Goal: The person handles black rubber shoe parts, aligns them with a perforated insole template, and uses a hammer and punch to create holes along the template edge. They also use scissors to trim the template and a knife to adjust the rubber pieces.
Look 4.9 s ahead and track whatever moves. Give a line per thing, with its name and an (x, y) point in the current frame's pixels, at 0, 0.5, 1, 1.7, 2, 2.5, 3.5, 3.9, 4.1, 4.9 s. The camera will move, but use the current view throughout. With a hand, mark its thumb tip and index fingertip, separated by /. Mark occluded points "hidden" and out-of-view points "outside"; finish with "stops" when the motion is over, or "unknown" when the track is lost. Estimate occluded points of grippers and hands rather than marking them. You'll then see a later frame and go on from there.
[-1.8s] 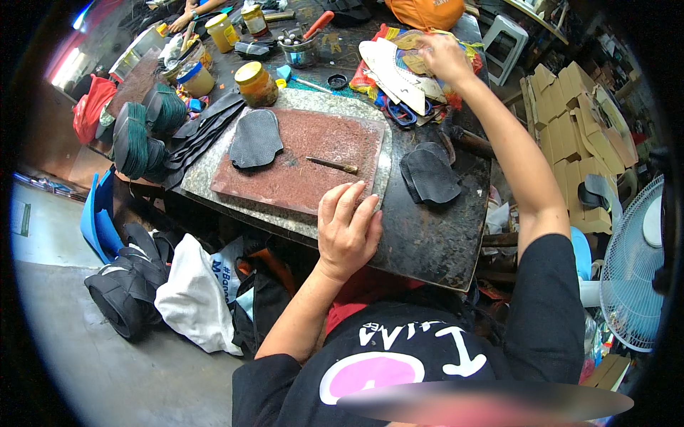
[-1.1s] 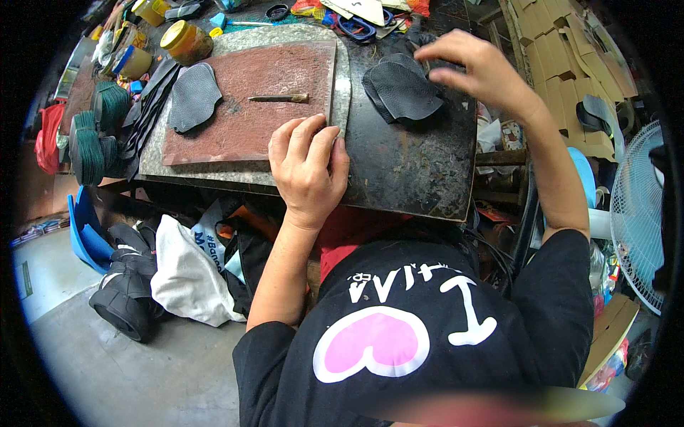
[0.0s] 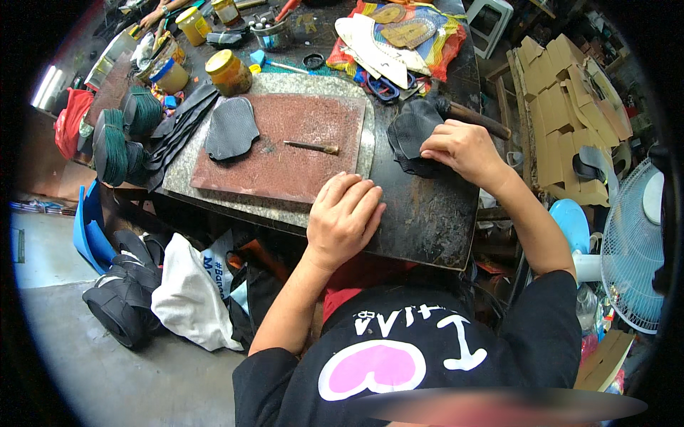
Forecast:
cream perforated shoe template: (388, 14) (388, 14) (385, 16) (380, 46) (416, 185) (436, 257) (447, 179) (409, 213) stops
black shoe upper piece: (417, 128) (406, 203) (406, 203) (406, 203) (406, 203) (406, 203) (406, 203) hidden hidden hidden
left hand: (378, 205)/(379, 188) (380, 205)/(379, 187) (374, 202)/(374, 190) (369, 200)/(369, 188) (365, 220)/(365, 194) (401, 264)/(399, 259) (377, 231)/(384, 217) (378, 228)/(382, 212) stops
right hand: (424, 153)/(430, 149) (402, 124)/(402, 117) (382, 26)/(385, 19) (414, 43)/(403, 37) (431, 195)/(422, 190) (449, 250)/(445, 236) (474, 168)/(462, 155) (428, 195)/(419, 170) (426, 202)/(417, 171) (425, 208)/(419, 178)

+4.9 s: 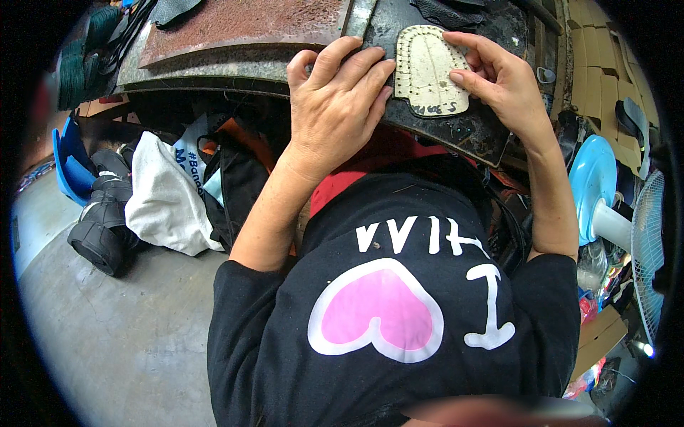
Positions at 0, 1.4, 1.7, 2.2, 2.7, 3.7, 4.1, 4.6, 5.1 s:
left hand: (382, 90)/(387, 65) (395, 101)/(395, 71) (392, 103)/(398, 71) (394, 102)/(399, 73) (391, 98)/(399, 74) (398, 71)/(424, 54) (393, 69)/(426, 52) (390, 80)/(416, 49) (395, 76)/(431, 66)
right hand: (452, 74)/(445, 36) (454, 86)/(451, 53) (453, 85)/(451, 54) (452, 83)/(449, 54) (449, 81)/(447, 52) (479, 62)/(463, 45) (478, 84)/(475, 75) (480, 84)/(476, 76) (480, 88)/(474, 81)

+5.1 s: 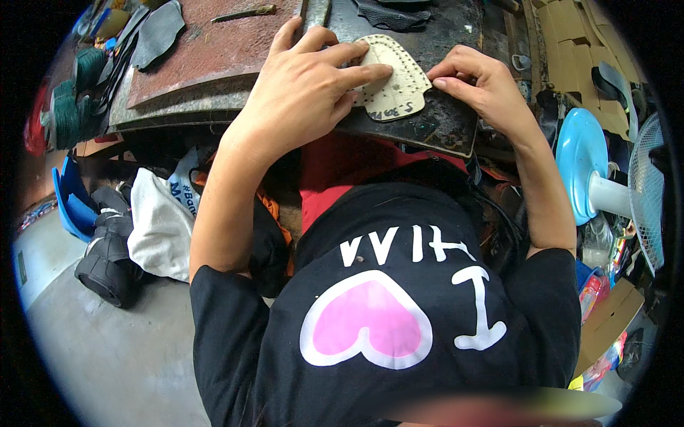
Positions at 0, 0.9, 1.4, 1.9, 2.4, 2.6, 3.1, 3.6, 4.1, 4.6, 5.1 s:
reddish-brown cutting board: (217, 34) (217, 34) (217, 34) (217, 34) (217, 34) (217, 34) (217, 34) (217, 34) (194, 15) (198, 20) (198, 20)
left hand: (354, 87)/(386, 70) (355, 91)/(371, 61) (361, 100)/(377, 57) (365, 109)/(373, 64) (364, 110)/(367, 65) (367, 110)/(368, 64) (367, 106)/(372, 63) (370, 108)/(371, 66) (372, 105)/(374, 61) (365, 66)/(363, 59) (360, 64)/(359, 33)
right hand: (440, 83)/(433, 77) (429, 109)/(417, 94) (425, 112)/(417, 99) (408, 92)/(392, 64) (429, 68)/(416, 46) (418, 80)/(409, 59) outside (330, 31)/(297, 17) outside (410, 36)/(413, 29) (416, 76)/(418, 45)

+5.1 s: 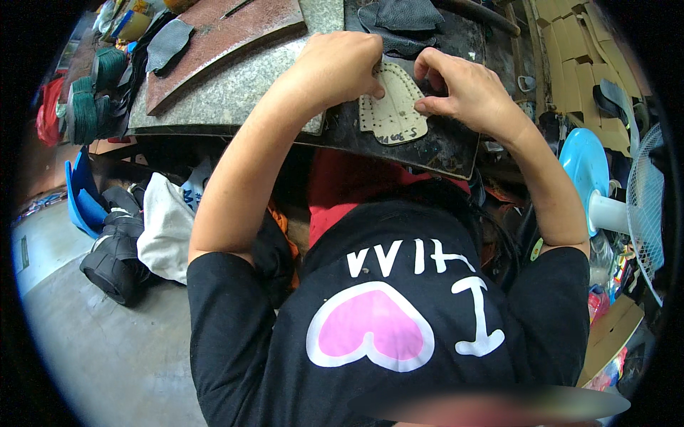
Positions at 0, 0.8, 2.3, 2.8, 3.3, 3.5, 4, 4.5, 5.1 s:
cream perforated shoe template: (392, 105) (396, 103) (286, 84) stops
hammer with wooden handle: (477, 14) (477, 14) (401, 8) (330, 72) (302, 38) (292, 40) (299, 77) (278, 31) (351, 48)
left hand: (371, 89)/(371, 59) (374, 90)/(362, 35) (281, 99)/(269, 72) (264, 91)/(260, 66) (264, 90)/(221, 58) (256, 90)/(197, 66) (233, 92)/(224, 73) (278, 95)/(240, 76) (256, 85)/(236, 57)
right hand: (422, 102)/(425, 72) (395, 70)/(392, 55) (408, 30)/outside (359, 82)/(340, 52) (331, 50)/(316, 21) (322, 45)/(304, 20) (327, 88)/(308, 63) (306, 36)/(296, 17) (380, 51)/(369, 29)

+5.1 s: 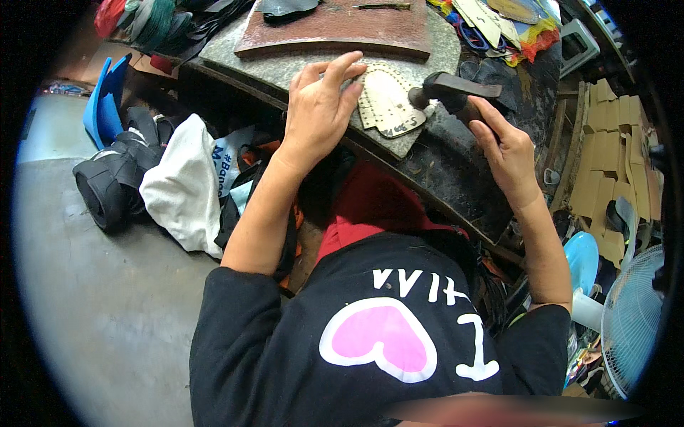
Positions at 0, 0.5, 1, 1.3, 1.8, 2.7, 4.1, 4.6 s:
cream perforated shoe template: (392, 101) (392, 101) (392, 101) (392, 101) (392, 101) (393, 108) (449, 142) (448, 138)
hammer with wooden handle: (462, 104) (403, 97) (547, 83) (553, 106) (558, 122) stops
blue-handled scissors: (473, 37) (473, 37) (473, 37) (473, 37) (473, 37) (517, 59) (505, 194) (502, 189)
left hand: (359, 85)/(358, 51) (339, 80)/(359, 66) (349, 71)/(359, 57) (362, 14)/outside (362, 39)/(363, 27) (408, 99)/(416, 73) (451, 107)/(447, 102) (447, 107)/(444, 98)
right hand: (479, 117)/(477, 93) (429, 115)/(421, 83) (543, 107)/(546, 92) (545, 120)/(551, 102) (486, 55)/(483, 45) (514, 57)/(516, 67) (522, 207)/(494, 221) (522, 199)/(490, 217)

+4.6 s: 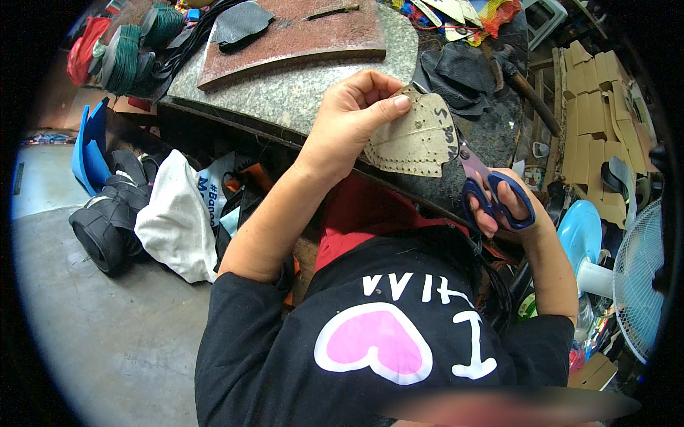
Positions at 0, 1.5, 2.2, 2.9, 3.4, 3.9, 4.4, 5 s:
cream perforated shoe template: (411, 135) (410, 145) (426, 159) (431, 154) (436, 157) (437, 155) (429, 146) (370, 135)
blue-handled scissors: (479, 176) (475, 190) (478, 188) (477, 187) (475, 190) (474, 190) (470, 185) (486, 63)
left hand: (407, 103)/(404, 93) (409, 109)/(406, 104) (423, 120)/(421, 114) (427, 115)/(426, 113) (431, 116)/(431, 114) (432, 114)/(432, 112) (423, 106)/(421, 101) (380, 110)/(383, 99)
right hand: (503, 183)/(475, 206) (485, 199)/(473, 215) (474, 194)/(474, 207) (484, 196)/(466, 205) (466, 195)/(466, 206) (466, 196)/(467, 204) (471, 201)/(472, 215) (473, 74)/(490, 88)

